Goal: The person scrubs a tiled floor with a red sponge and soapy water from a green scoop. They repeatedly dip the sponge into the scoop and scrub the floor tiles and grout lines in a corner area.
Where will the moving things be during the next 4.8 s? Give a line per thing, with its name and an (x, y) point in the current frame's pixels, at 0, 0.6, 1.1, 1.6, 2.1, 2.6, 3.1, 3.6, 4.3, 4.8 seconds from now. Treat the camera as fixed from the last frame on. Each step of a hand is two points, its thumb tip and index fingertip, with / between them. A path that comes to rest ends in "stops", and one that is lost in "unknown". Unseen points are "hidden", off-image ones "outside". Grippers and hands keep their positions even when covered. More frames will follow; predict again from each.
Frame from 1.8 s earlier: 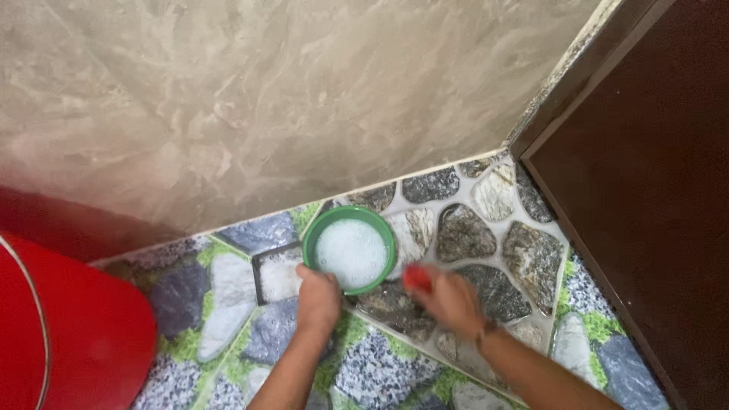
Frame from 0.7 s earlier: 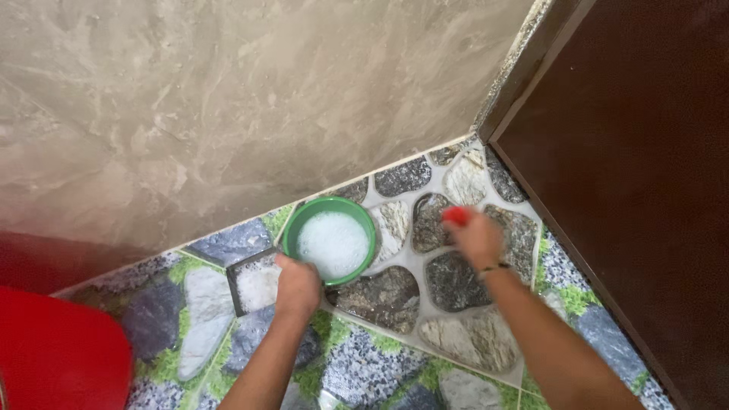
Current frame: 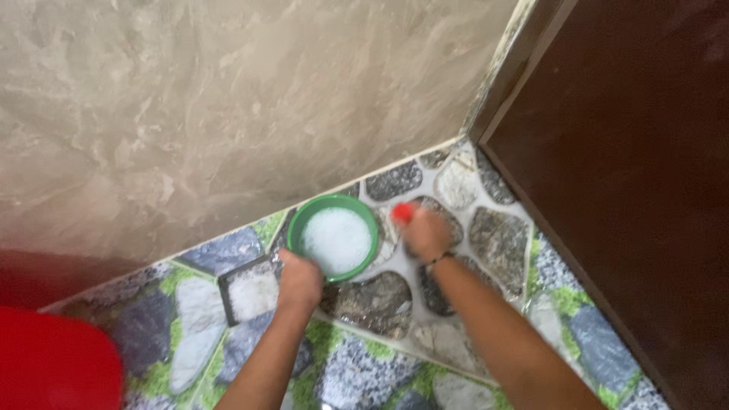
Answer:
red scrubbing sponge: (403, 213) (504, 189) (491, 187) (432, 191) (410, 164) (466, 175) (477, 211) (509, 261) (506, 232) (450, 270)
right hand: (397, 220)/(409, 219) (495, 187)/(518, 195) (477, 189)/(502, 193) (420, 193)/(436, 192) (399, 167)/(413, 168) (454, 178)/(474, 179) (465, 216)/(483, 211) (499, 271)/(515, 262) (493, 240)/(512, 232) (442, 277)/(451, 263)

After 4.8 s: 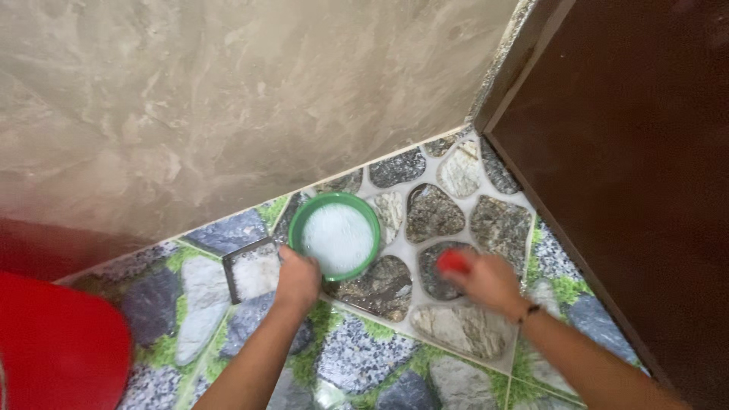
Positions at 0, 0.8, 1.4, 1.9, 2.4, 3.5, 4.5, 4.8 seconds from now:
green plastic scoop: (335, 237) (303, 320) (270, 371) (270, 379) (276, 363) (309, 328) (334, 313) (332, 312)
red scrubbing sponge: (452, 262) (461, 230) (333, 263) (302, 308) (305, 265) (434, 265) (464, 313) (479, 275)
left hand: (309, 258)/(287, 252) (268, 347)/(247, 327) (231, 403)/(207, 384) outside/(206, 390) (235, 396)/(215, 377) (271, 341)/(258, 323) (296, 323)/(280, 308) (298, 322)/(279, 305)
right hand: (445, 269)/(453, 255) (447, 238)/(463, 234) (330, 272)/(334, 255) (305, 313)/(296, 303) (300, 278)/(313, 258) (421, 267)/(443, 265) (451, 323)/(461, 309) (467, 281)/(482, 276)

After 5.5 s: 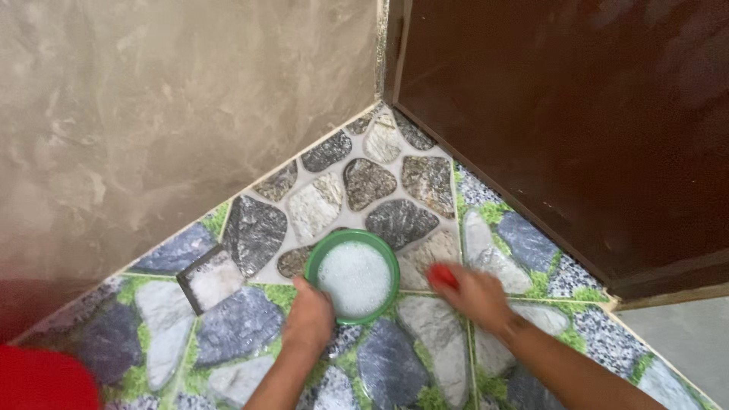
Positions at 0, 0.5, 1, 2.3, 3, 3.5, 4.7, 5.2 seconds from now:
green plastic scoop: (351, 277) (354, 284) (354, 289) (351, 286) (318, 294) (266, 298) (311, 261) (291, 251)
red scrubbing sponge: (441, 276) (422, 199) (451, 171) (442, 192) (408, 230) (436, 254) (372, 263) (423, 238)
left hand: (322, 292)/(304, 286) (324, 302)/(298, 285) (322, 303)/(296, 290) (319, 302)/(299, 290) (285, 311)/(278, 290) (238, 325)/(231, 308) (306, 310)/(274, 249) (288, 285)/(260, 257)
right hand: (433, 286)/(438, 264) (413, 205)/(425, 204) (438, 175)/(461, 177) (430, 201)/(451, 198) (398, 234)/(417, 235) (424, 261)/(441, 252) (359, 255)/(367, 245) (406, 248)/(416, 239)

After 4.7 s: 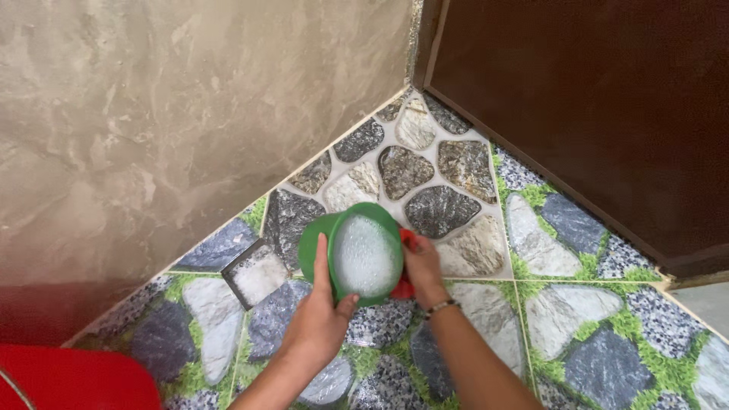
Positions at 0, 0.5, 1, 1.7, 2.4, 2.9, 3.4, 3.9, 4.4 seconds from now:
green plastic scoop: (353, 253) (330, 244) (363, 241) (380, 245) (417, 248) (421, 243) stops
red scrubbing sponge: (407, 253) (460, 225) (449, 265) (512, 243) (617, 257) (605, 256) (552, 199) (505, 180) (523, 212)
left hand: (352, 302)/(314, 243) (330, 278)/(299, 252) (357, 277)/(332, 245) (370, 276)/(345, 251) (403, 275)/(378, 244) (407, 266)/(391, 248) (413, 266)/(392, 249) (412, 267)/(390, 247) (414, 264)/(393, 257)
right hand: (393, 245)/(400, 235) (443, 236)/(451, 226) (439, 275)/(447, 254) (489, 248)/(506, 241) (600, 250)/(608, 271) (586, 252)/(604, 267) (535, 203)/(560, 211) (488, 187)/(508, 195) (511, 209)/(525, 220)

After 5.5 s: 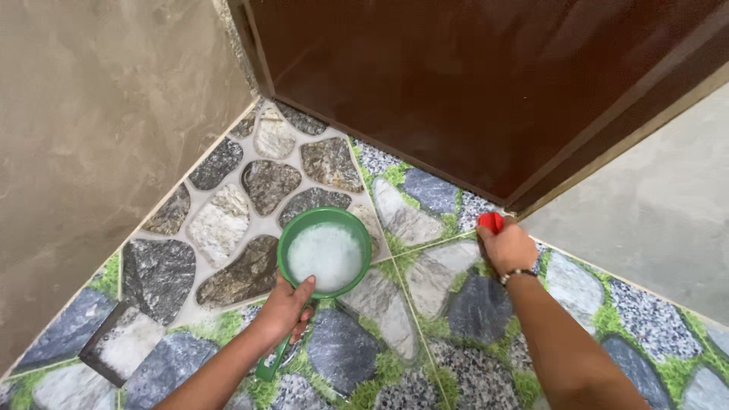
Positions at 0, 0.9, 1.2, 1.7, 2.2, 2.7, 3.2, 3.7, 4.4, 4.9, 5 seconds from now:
green plastic scoop: (325, 253) (284, 289) (280, 295) (278, 295) (274, 294) (296, 286) (304, 283) (307, 280) stops
red scrubbing sponge: (490, 222) (342, 266) (414, 223) (385, 263) (352, 242) (403, 234) (492, 215) (461, 241) (440, 242) (414, 227) (399, 250)
left hand: (314, 279)/(302, 270) (264, 316)/(264, 315) (259, 321)/(256, 322) (254, 324)/(253, 321) (253, 323)/(251, 321) (276, 312)/(266, 300) (283, 310)/(276, 307) (285, 307)/(279, 297) stops
right hand: (473, 225)/(494, 229) (338, 275)/(349, 264) (400, 226)/(422, 223) (373, 274)/(382, 255) (345, 253)/(356, 238) (393, 243)/(412, 235) (479, 214)/(503, 217) (450, 248)/(467, 242) (427, 248)/(442, 247) (402, 237)/(416, 227) (395, 261)/(405, 247)

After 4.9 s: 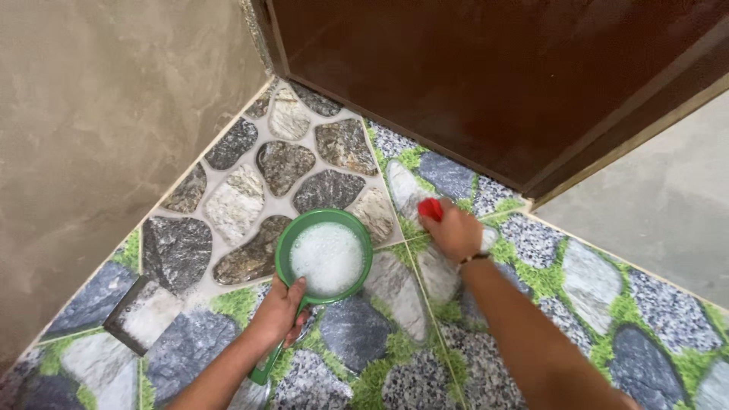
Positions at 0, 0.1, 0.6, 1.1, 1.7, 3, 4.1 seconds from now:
red scrubbing sponge: (431, 210) (415, 232) (396, 203) (463, 201) (447, 174) (404, 188) (380, 199)
right hand: (419, 219)/(433, 211) (411, 244)/(421, 230) (387, 210)/(403, 201) (448, 207)/(467, 205) (433, 180)/(451, 179) (391, 195)/(405, 184) (371, 208)/(390, 196)

